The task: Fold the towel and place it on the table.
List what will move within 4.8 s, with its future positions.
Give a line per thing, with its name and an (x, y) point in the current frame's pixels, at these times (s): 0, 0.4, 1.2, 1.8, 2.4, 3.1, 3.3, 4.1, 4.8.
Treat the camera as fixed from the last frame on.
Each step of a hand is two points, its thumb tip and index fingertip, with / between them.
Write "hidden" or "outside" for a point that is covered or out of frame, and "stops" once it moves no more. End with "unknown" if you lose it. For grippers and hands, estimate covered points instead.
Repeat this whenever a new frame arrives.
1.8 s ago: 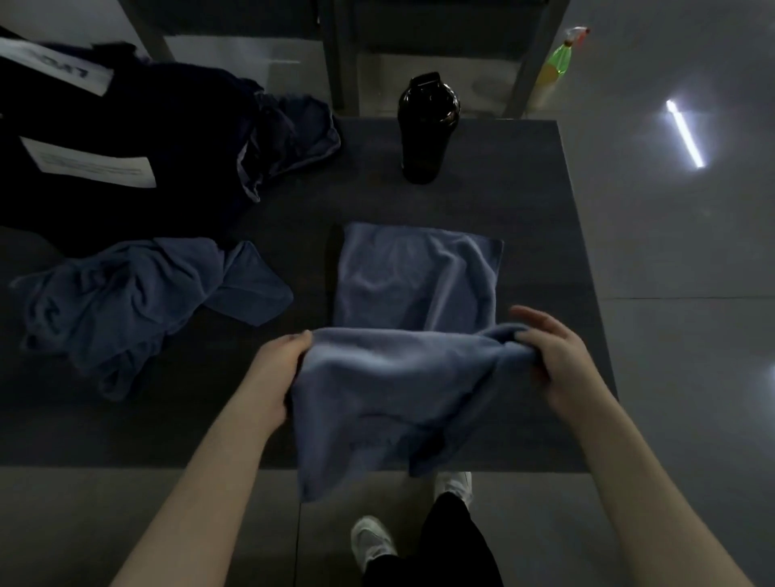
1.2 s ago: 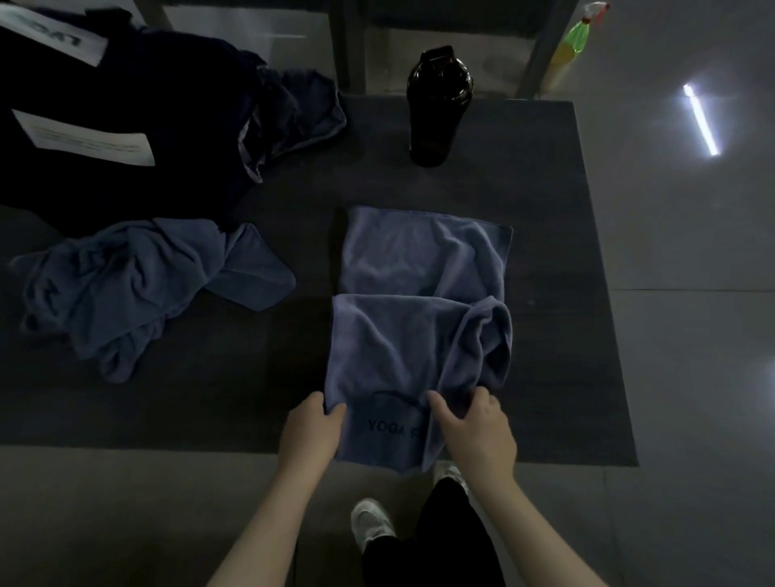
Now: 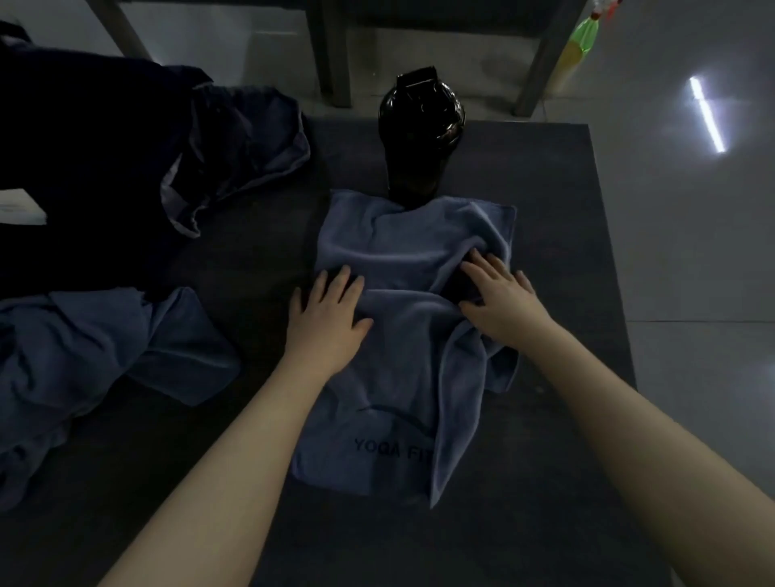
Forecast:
blue towel with YOGA FIT print: (402, 333) (401, 324) (400, 360) (409, 419) (423, 477) (463, 586) (455, 542) (431, 423) (433, 431)
left hand: (370, 312)/(358, 270) (428, 484)/(408, 433) (393, 544)/(391, 563) (405, 570)/(411, 581) outside outside outside (329, 416)/(313, 388) (376, 448)/(356, 392)
right hand: (460, 299)/(461, 255) (463, 308)/(456, 289) (473, 319)/(458, 289) (465, 512)/(454, 484) outside outside outside (528, 395)/(546, 368) (515, 426)/(541, 387)

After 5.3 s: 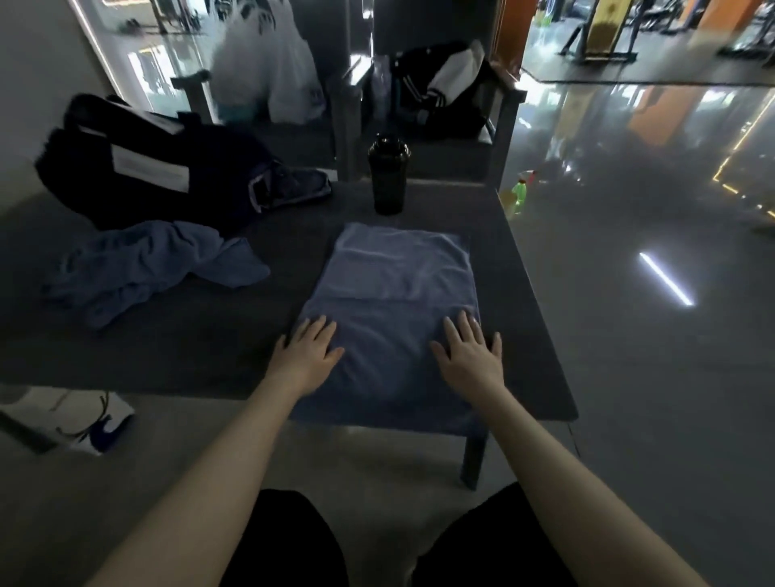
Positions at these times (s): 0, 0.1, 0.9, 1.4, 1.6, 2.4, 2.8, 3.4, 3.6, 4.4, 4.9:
blue towel with YOGA FIT print: (390, 324) (390, 324) (386, 307) (385, 302) (385, 299) (384, 323) (383, 326) (384, 335) stops
left hand: (341, 342)/(331, 318) (341, 343)/(332, 318) (333, 276)/(323, 274) (333, 217)/(317, 214) (330, 220)/(327, 223) (309, 251)/(310, 245) (301, 273)/(290, 270) (299, 343)/(294, 343) (293, 360)/(297, 356) (316, 400)/(324, 351) (292, 381)/(308, 362)
right hand: (433, 338)/(448, 313) (433, 339)/(447, 313) (433, 282)/(437, 288) (438, 223)/(446, 229) (432, 220)/(437, 226) (448, 241)/(451, 254) (468, 271)/(480, 285) (479, 327)/(475, 330) (478, 348)/(473, 339) (463, 401)/(457, 359) (482, 401)/(468, 376)

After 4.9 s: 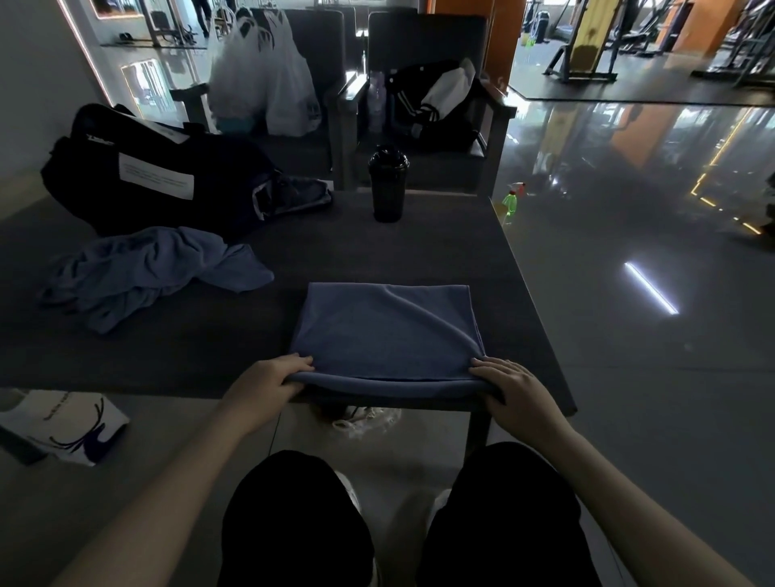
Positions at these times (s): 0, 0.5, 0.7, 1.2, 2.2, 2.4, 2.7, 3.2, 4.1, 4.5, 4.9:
blue towel with YOGA FIT print: (389, 341) (388, 338) (388, 335) (388, 330) (391, 315) (392, 316) (393, 317) (386, 321) (385, 338) stops
left hand: (299, 381)/(315, 363) (294, 369)/(305, 367) (298, 356)/(302, 367) (296, 345)/(299, 357) (309, 284)/(300, 266) (310, 285)/(303, 274) (379, 301)/(377, 280) (352, 318)/(334, 298) (316, 425)/(333, 365) (342, 401)/(340, 375) (353, 384)/(354, 362)
right hand: (484, 399)/(470, 375) (488, 389)/(478, 358) (483, 386)/(477, 361) (490, 352)/(487, 361) (480, 291)/(477, 304) (476, 291)/(478, 301) (413, 303)/(418, 284) (421, 329)/(438, 308) (367, 451)/(361, 392) (381, 391)/(378, 375) (409, 352)/(405, 352)

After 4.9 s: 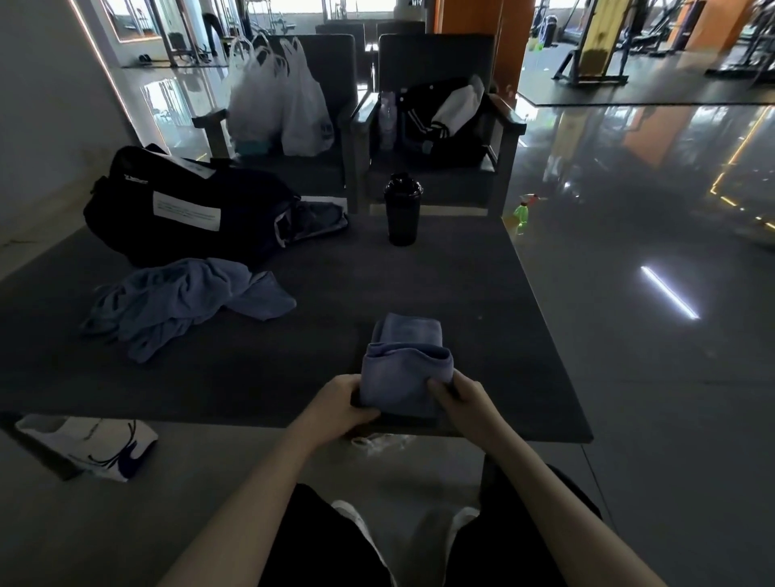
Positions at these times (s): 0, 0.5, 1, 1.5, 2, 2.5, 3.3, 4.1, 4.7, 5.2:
blue towel with YOGA FIT print: (406, 366) (408, 344) (405, 346) (398, 343) (391, 318) (407, 280) (408, 269) stops
blue towel: (182, 293) (182, 293) (182, 293) (182, 293) (182, 293) (182, 293) (182, 293) (188, 290) (252, 285) (284, 310)
blue towel: (145, 333) (145, 333) (145, 333) (145, 333) (145, 333) (145, 333) (145, 333) (145, 333) (184, 312) (212, 330)
left hand: (377, 413)/(377, 391) (386, 363)/(378, 350) (383, 358)/(371, 326) (344, 358)/(333, 336) (346, 355)/(333, 336) (346, 355)/(334, 334) (346, 354)/(334, 335) (239, 306)/(222, 286) (266, 249)/(268, 261) (256, 317)/(249, 305)
right hand: (430, 382)/(425, 382) (433, 331)/(430, 341) (427, 330)/(441, 316) (398, 355)/(408, 327) (389, 332)/(407, 318) (409, 287)/(418, 277) (404, 285)/(411, 267) (370, 334)/(378, 313) stops

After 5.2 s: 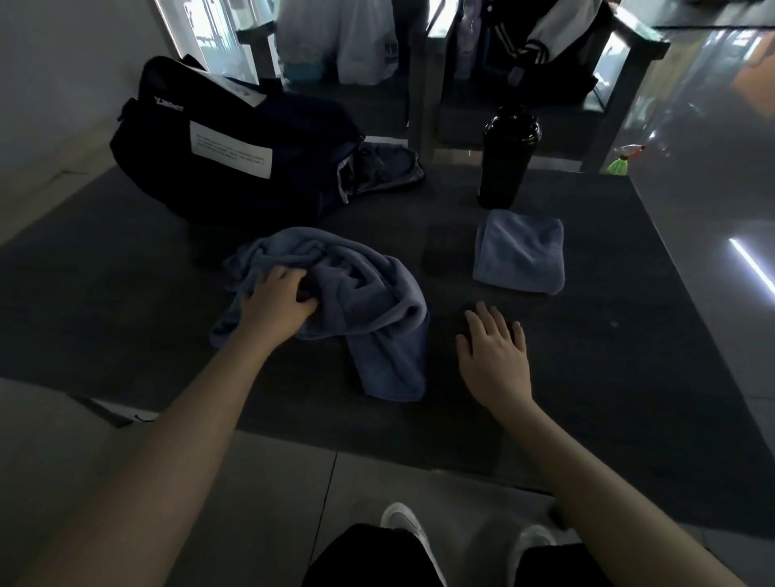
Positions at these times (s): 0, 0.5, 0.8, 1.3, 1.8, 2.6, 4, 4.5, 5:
blue towel: (345, 284) (335, 295) (363, 302) (439, 288) (506, 351) (491, 370) (563, 424) (566, 375) (537, 320)
blue towel: (260, 309) (259, 306) (250, 323) (207, 336) stops
left hand: (313, 297)/(305, 279) (339, 255)/(344, 258) (315, 285)/(321, 278) (323, 312)/(314, 290) (385, 329)/(364, 298) (377, 299)/(363, 290) (383, 266)/(402, 265) (418, 243)/(415, 224) (449, 224)/(420, 184)
right hand: (461, 333)/(467, 307) (349, 314)/(372, 263) (432, 281)/(418, 270) (530, 258)/(503, 272) (594, 387)/(569, 391) (499, 319)/(503, 306) (646, 305)/(635, 270) (660, 274)/(657, 208) (589, 256)/(604, 207)

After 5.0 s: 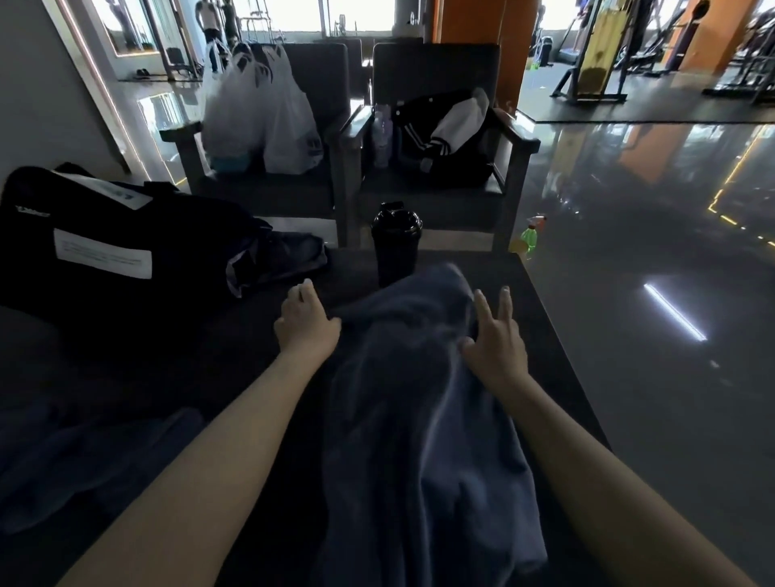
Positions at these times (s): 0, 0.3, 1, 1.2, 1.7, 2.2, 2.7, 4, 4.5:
blue towel: (418, 418) (413, 449) (417, 490) (416, 497) (416, 505) (403, 456) (407, 456) outside outside
left hand: (335, 316)/(304, 278) (350, 382)/(340, 356) outside outside outside (309, 479)/(276, 448) (305, 537)/(300, 539) outside outside
right hand: (471, 340)/(479, 292) (462, 391)/(467, 361) (503, 559)/(560, 509) (509, 582)/(537, 541) (550, 536)/(543, 540) (507, 459)/(516, 435) (495, 531)/(489, 535) outside outside

